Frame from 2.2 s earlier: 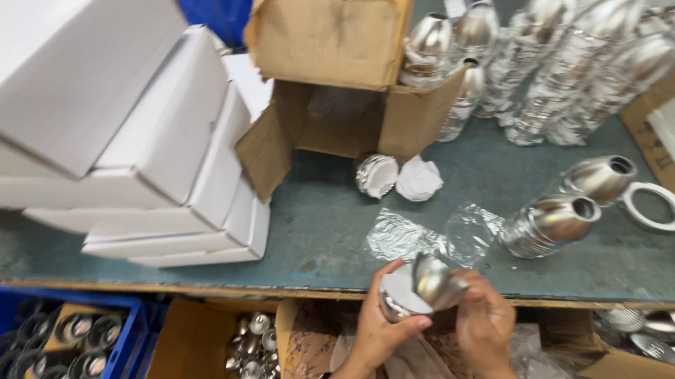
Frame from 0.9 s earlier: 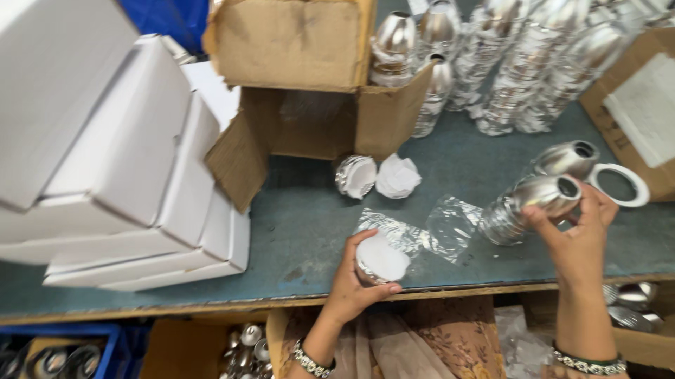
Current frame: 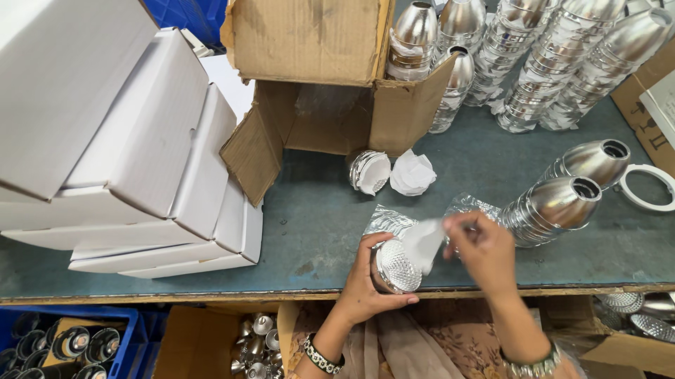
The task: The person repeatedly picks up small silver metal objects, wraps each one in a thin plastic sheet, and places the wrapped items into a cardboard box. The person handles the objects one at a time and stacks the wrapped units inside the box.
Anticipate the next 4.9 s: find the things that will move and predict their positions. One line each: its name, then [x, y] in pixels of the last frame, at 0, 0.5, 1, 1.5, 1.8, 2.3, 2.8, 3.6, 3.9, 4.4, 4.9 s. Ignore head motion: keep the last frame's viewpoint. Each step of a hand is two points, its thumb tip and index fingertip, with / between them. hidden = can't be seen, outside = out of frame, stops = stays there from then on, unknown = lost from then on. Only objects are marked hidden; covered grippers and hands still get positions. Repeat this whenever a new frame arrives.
silver reflector cup: [398, 266] [396, 258] [405, 255] [401, 255] [416, 243] [420, 258] [425, 240] [421, 256] [645, 201] [566, 201] [566, 201]
silver reflector cup: [385, 276] [383, 269] [390, 263] [388, 261] [404, 244] [405, 260] [390, 256] [375, 257] [373, 261] [382, 263] [385, 262]
white paper liner: [424, 242] [412, 173] stops
white paper liner: hidden hidden [396, 250] [395, 245] [411, 229] [408, 237] [402, 251] [388, 253] [383, 255] [398, 261] [400, 260]
left hand: [416, 301]/[389, 236] [413, 293]/[388, 232] [414, 289]/[396, 235] [421, 283]/[389, 227] [396, 268]/[341, 212] [423, 288]/[403, 234] [414, 282]/[389, 228] [381, 274]/[374, 226] [374, 277]/[370, 227] [396, 288]/[385, 230] [399, 288]/[387, 229]
right hand: [449, 226]/[449, 227] [433, 173]/[444, 173] [408, 277]/[405, 269] [412, 265]/[410, 263] [429, 241]/[430, 239] [426, 253]/[419, 255] [452, 236]/[436, 243] [405, 277]/[423, 229] [589, 225]/[673, 198] [571, 209]/[600, 192] [418, 287]/[417, 279]

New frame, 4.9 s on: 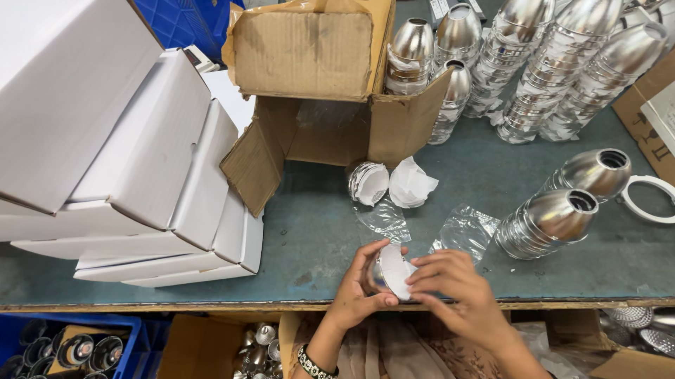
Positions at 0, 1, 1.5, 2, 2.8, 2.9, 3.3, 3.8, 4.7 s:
silver reflector cup: [384, 273] [357, 254] [362, 267] [386, 267] [570, 205] [563, 212] stops
white paper liner: [398, 272] [449, 164] [411, 185] stops
left hand: [397, 299]/[387, 240] [329, 262]/[364, 225] [337, 281]/[370, 231] [367, 279]/[381, 235] [551, 234]/[576, 150] [544, 238]/[560, 153] outside [428, 286]/[422, 286] [420, 283]/[416, 282]
right hand: [417, 299]/[415, 290] [471, 183]/[474, 179] [435, 196]/[432, 185] [425, 291]/[437, 257] [500, 286]/[505, 274] [500, 285]/[507, 274] [506, 281]/[509, 280] [551, 265]/[537, 283] [538, 269]/[571, 259]

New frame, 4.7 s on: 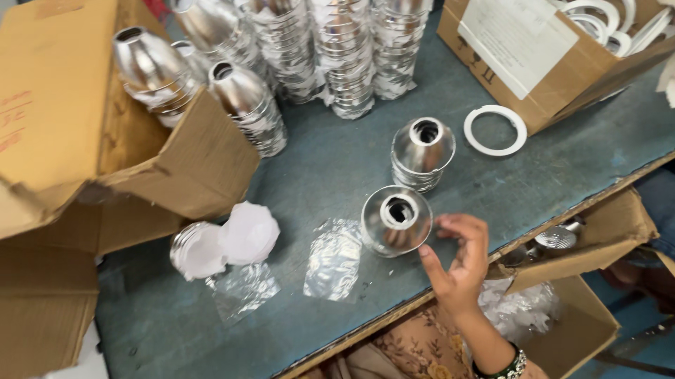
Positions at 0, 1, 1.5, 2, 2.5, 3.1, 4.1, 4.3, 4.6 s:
silver reflector cup: [398, 217] [442, 200] [471, 153] [466, 155] [466, 155] [466, 155] [466, 155] hidden hidden
stack of silver reflector cups: [395, 222] [431, 211] [458, 167] [447, 188] stops
white paper liner: [201, 252] [201, 252] [201, 252] [212, 243] [221, 284] [241, 246] stops
silver reflector cup: [190, 248] [190, 248] [190, 248] [204, 244] [220, 285] [312, 276] [353, 253] [337, 263] [336, 260]
silver reflector cup: hidden hidden hidden hidden hidden [320, 299] [369, 258] [360, 266] [355, 270]
left hand: [345, 277]/[342, 277] [312, 297]/[309, 277] [316, 291]/[314, 273] [221, 241]/[175, 223] [216, 268]/[207, 254] [225, 232]/[227, 222] [363, 275]/[355, 263] [345, 278]/[336, 247] [346, 256]/[331, 224]
right hand: [422, 244]/[446, 222] [409, 229]/[453, 186] [427, 196]/[480, 156] [337, 283]/[336, 267] [329, 285]/[328, 267] [302, 301]/[326, 236] [344, 271]/[355, 212] [341, 286]/[342, 220] [335, 282]/[340, 223]

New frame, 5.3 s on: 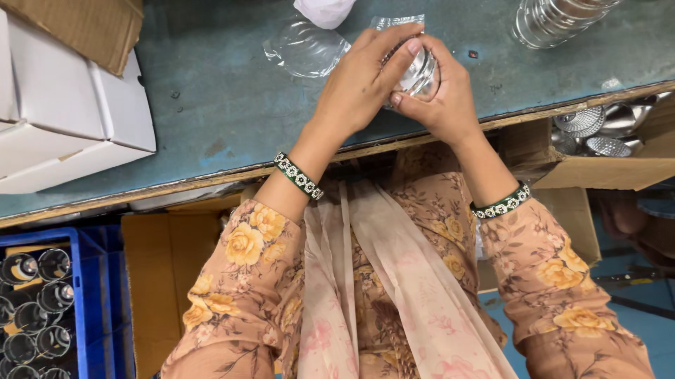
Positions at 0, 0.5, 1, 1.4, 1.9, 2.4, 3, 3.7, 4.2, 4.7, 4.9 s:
silver reflector cup: [411, 69] [356, 61] [345, 81] [343, 81] [358, 73] [381, 65] [374, 70] [377, 66] [375, 70] [353, 69] [354, 71]
silver reflector cup: hidden [369, 61] [361, 80] [361, 80] [369, 72] [389, 66] [383, 71] [386, 67] [388, 70] [371, 73] [369, 74]
silver reflector cup: [427, 81] [442, 75] [470, 33] [475, 40] [464, 39] stops
white paper liner: hidden [431, 58] [464, 10] [467, 38] [470, 71] stops
left hand: [410, 50]/[416, 27] [327, 34]/[359, 16] [319, 57]/[357, 36] [315, 58]/[355, 36] [346, 60]/[351, 34] [376, 67]/[371, 30] [363, 66]/[367, 31] [364, 61]/[366, 30] [375, 66]/[374, 27] [367, 70]/[345, 32] [364, 75]/[347, 38]
right hand: [395, 96]/[407, 41] [410, 83]/[448, 25] [426, 41]/[480, 7] [473, 80]/[472, 6] [357, 127]/[359, 37] [365, 102]/[370, 12] [362, 108]/[356, 11] [369, 101]/[355, 23] [375, 109]/[368, 18] [365, 60]/[355, 50] [360, 58]/[350, 44]

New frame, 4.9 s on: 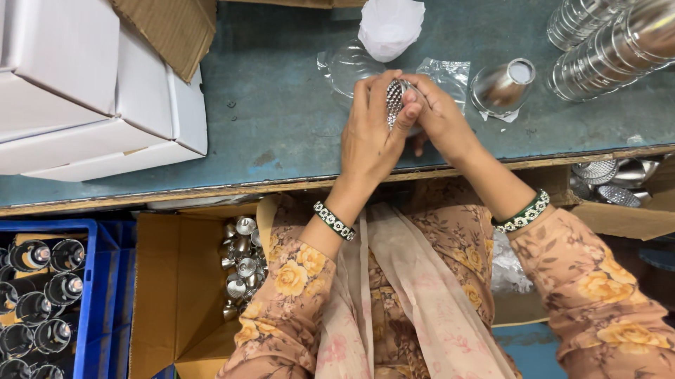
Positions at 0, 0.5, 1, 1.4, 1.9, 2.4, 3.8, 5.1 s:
silver reflector cup: [397, 102] [395, 102] [398, 101] [390, 100] [383, 107] [353, 97] [349, 71] [425, 74]
silver reflector cup: [413, 106] [414, 108] [415, 106] [408, 109] [408, 112] [419, 100] [457, 86] [445, 68]
white paper liner: hidden hidden hidden hidden [395, 115] [397, 101] [385, 24] [385, 24]
left hand: [416, 107]/[396, 72] [405, 99]/[395, 76] [413, 102]/[398, 74] [401, 102]/[390, 65] [365, 82]/[391, 72] [315, 68]/[359, 58] [347, 51]/[355, 31] [383, 55]/[401, 32]
right hand: [407, 91]/[394, 77] [408, 95]/[400, 84] [410, 89]/[397, 76] [399, 94]/[387, 80] [394, 99]/[386, 78] [415, 90]/[408, 74] [483, 96]/[472, 65] [422, 112]/[449, 37]

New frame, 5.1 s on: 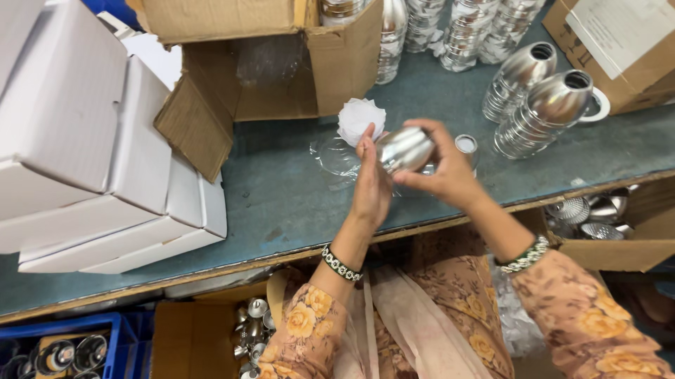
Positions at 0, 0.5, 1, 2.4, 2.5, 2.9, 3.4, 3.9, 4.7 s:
silver reflector cup: [397, 153] [595, 75] [557, 91] hidden hidden hidden hidden hidden hidden
silver reflector cup: [408, 148] [610, 70] [565, 85] stops
silver reflector cup: [464, 151] [464, 151] [464, 151] [420, 173] [415, 172] [401, 169] [388, 159] [384, 153] [366, 150]
white paper liner: [465, 176] [465, 176] [465, 176] [438, 182] [436, 182] [421, 179] [405, 161] [403, 154] [365, 181]
left hand: [362, 144]/[374, 125] [371, 177]/[381, 169] [372, 178]/[381, 172] [412, 183]/[403, 153] [419, 195]/[401, 154] [411, 182]/[394, 150] [394, 169]/[380, 144] [396, 169]/[373, 139] [341, 151]/[368, 150]
right hand: [399, 181]/[409, 126] [567, 101]/[641, 50] [533, 114]/[588, 64] [411, 196]/[420, 143] [407, 195]/[413, 144] [403, 200]/[418, 145] [413, 171]/[420, 149] [407, 158]/[408, 157] [359, 209]/[362, 205]

